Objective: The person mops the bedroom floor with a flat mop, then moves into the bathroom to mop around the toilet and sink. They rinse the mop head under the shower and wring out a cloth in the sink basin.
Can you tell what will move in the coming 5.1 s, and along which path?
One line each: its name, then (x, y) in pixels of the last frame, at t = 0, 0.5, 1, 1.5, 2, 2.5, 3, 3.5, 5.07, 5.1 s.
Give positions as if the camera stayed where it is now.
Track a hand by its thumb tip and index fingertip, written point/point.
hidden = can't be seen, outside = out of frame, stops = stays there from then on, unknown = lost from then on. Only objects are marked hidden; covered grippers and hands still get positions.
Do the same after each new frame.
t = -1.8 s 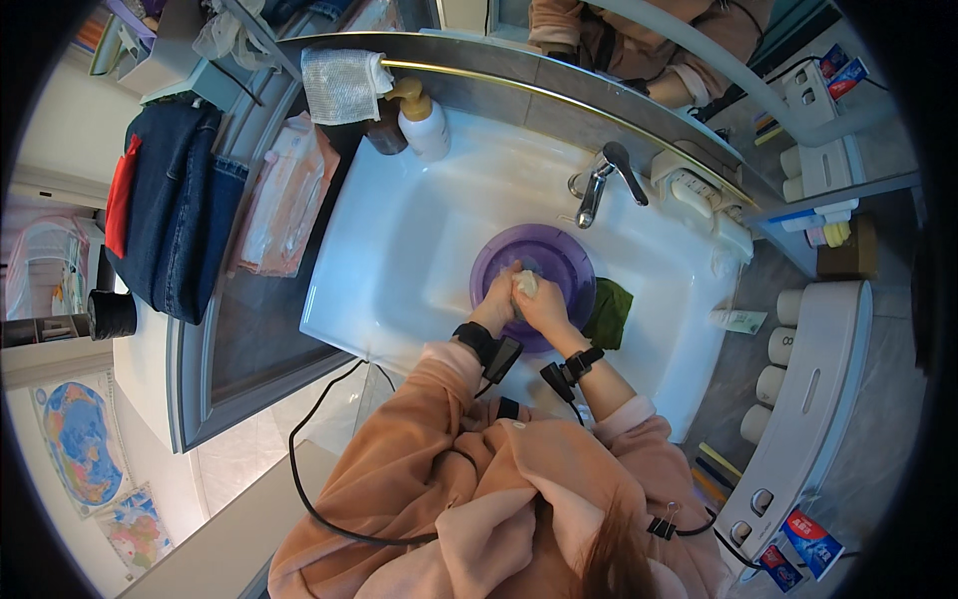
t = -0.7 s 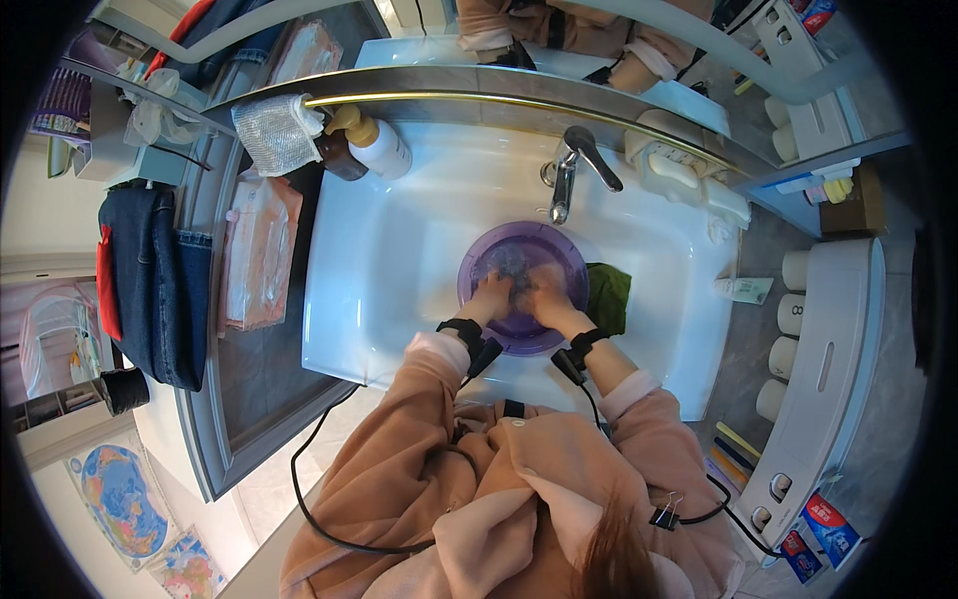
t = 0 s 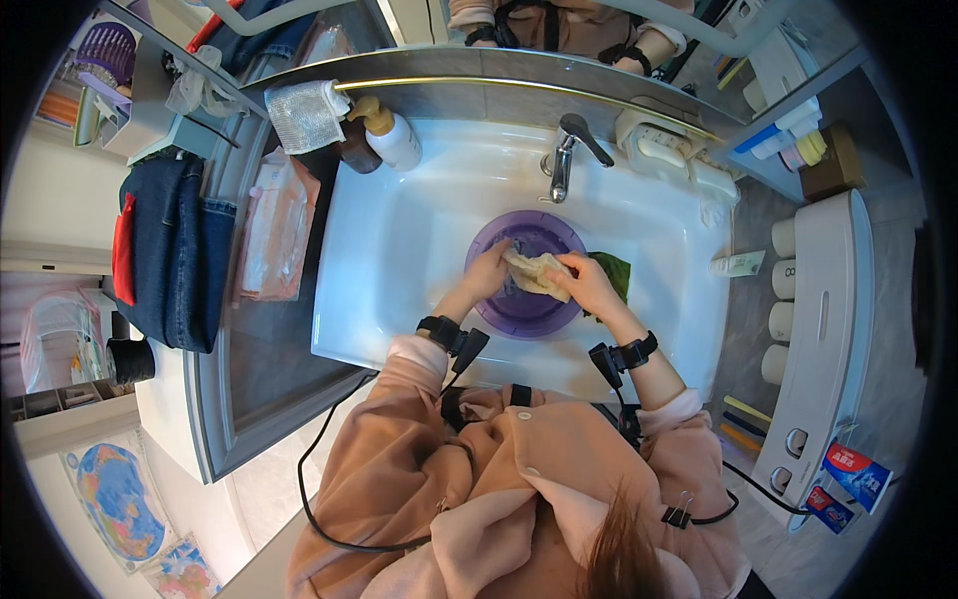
cream cloth: (537, 273) (527, 266) (527, 275) (522, 263) (523, 279) (526, 270) (532, 257) (525, 260) (515, 273) (514, 274)
left hand: (509, 261)/(512, 244) (464, 259)/(476, 249) (529, 293)/(512, 262) (510, 238)/(525, 246) (514, 241)/(524, 255) (501, 266)/(494, 253) (526, 262)/(529, 262) (513, 239)/(528, 249) (508, 245)/(524, 256) (509, 244)/(521, 254)
right hand: (551, 274)/(551, 263) (582, 268)/(579, 272) (538, 291)/(547, 265) (515, 275)/(529, 252) (530, 252)/(537, 270) (562, 274)/(564, 262) (523, 267)/(529, 256) (508, 274)/(511, 269) (516, 269)/(517, 276) (518, 267)/(518, 275)

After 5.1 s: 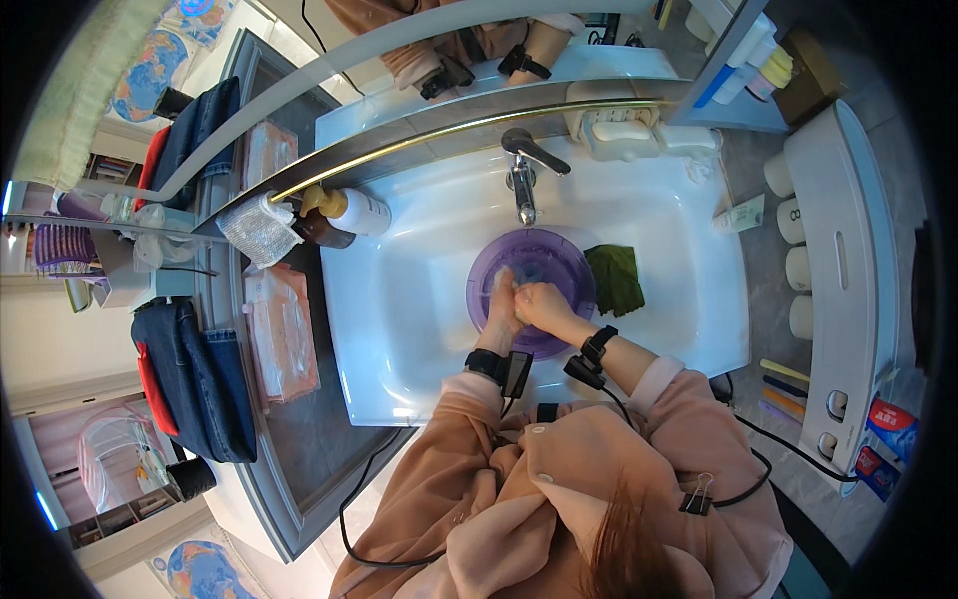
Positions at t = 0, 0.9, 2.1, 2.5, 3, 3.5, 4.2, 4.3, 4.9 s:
cream cloth: (518, 297) (527, 286) (525, 283) (520, 292) (479, 297) (475, 302) (502, 298) (498, 290) (531, 278)
left hand: (505, 268)/(520, 273) (522, 318)/(523, 286) (457, 305)/(470, 285) (499, 301)/(524, 275) (447, 312)/(474, 284) (422, 318)/(443, 285) (447, 305)/(462, 272) (464, 311)/(474, 268) (528, 318)/(533, 285)
right hand: (517, 293)/(521, 298) (548, 302)/(533, 282) (592, 265)/(597, 263) (549, 296)/(544, 278) (523, 305)/(508, 272) (538, 318)/(553, 303) (557, 309)/(565, 297) (544, 323)/(542, 292) (544, 302)/(538, 291)

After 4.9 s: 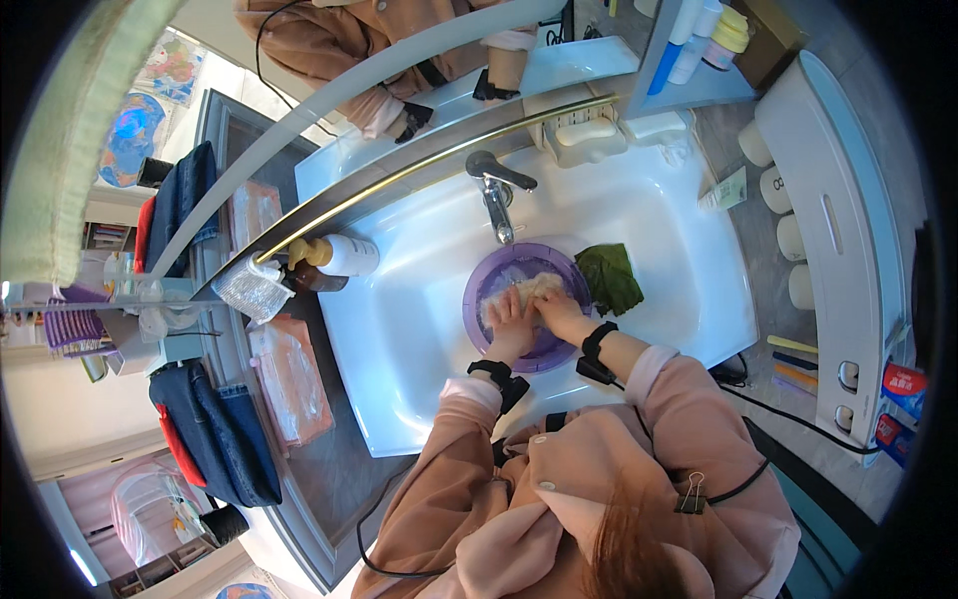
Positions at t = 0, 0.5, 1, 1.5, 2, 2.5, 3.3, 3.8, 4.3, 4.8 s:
cream cloth: (527, 291) (522, 292) (532, 295) (508, 321) (505, 305) (519, 307) (515, 329) (535, 316) (536, 345) (517, 335)
left hand: (530, 330)/(530, 297) (536, 320)/(532, 289) (502, 316)/(498, 289) (500, 317)/(507, 282) (493, 300)/(463, 269) (507, 329)/(509, 283) (521, 350)/(516, 345) (515, 334)/(526, 300) (534, 316)/(545, 298) (537, 310)/(537, 306)
right hand: (544, 312)/(536, 302) (527, 305)/(529, 296) (572, 284)/(570, 274) (510, 339)/(504, 285) (516, 292)/(499, 294) (508, 315)/(507, 319) (529, 335)/(523, 319) (536, 315)/(548, 318) (536, 343)/(558, 336) (532, 322)/(536, 309)

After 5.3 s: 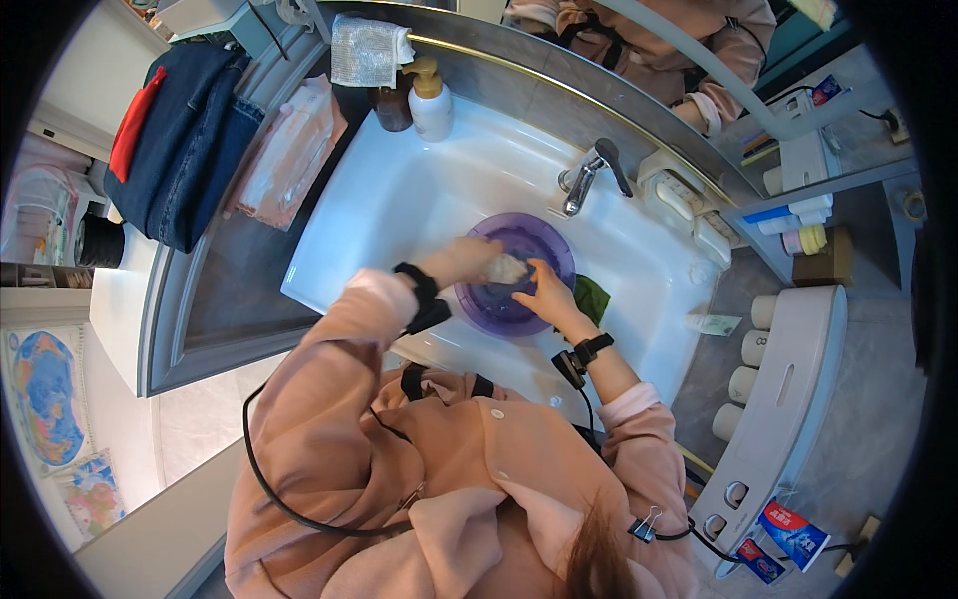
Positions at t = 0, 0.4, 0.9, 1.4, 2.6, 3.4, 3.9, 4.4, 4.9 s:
cream cloth: (504, 270) (342, 276) stops
blue cloth: (516, 282) (510, 266) (509, 269) (512, 260) (507, 262) (411, 229) (441, 307) (581, 362) (627, 303)
left hand: (482, 279)/(492, 255) (325, 279)/(343, 257) (460, 263)/(467, 244) (502, 247)/(496, 258) (443, 232)/(446, 222) (368, 210)/(378, 201) (448, 229)/(458, 224) (510, 262)/(512, 258) (501, 273)/(501, 267)
right hand: (519, 293)/(531, 265) (475, 292)/(484, 273) (535, 282)/(549, 259) (503, 271)/(511, 265) (519, 261)/(522, 264) (380, 252)/(381, 256) (461, 363)/(461, 352) (585, 397)/(589, 392) (616, 307)/(620, 304)

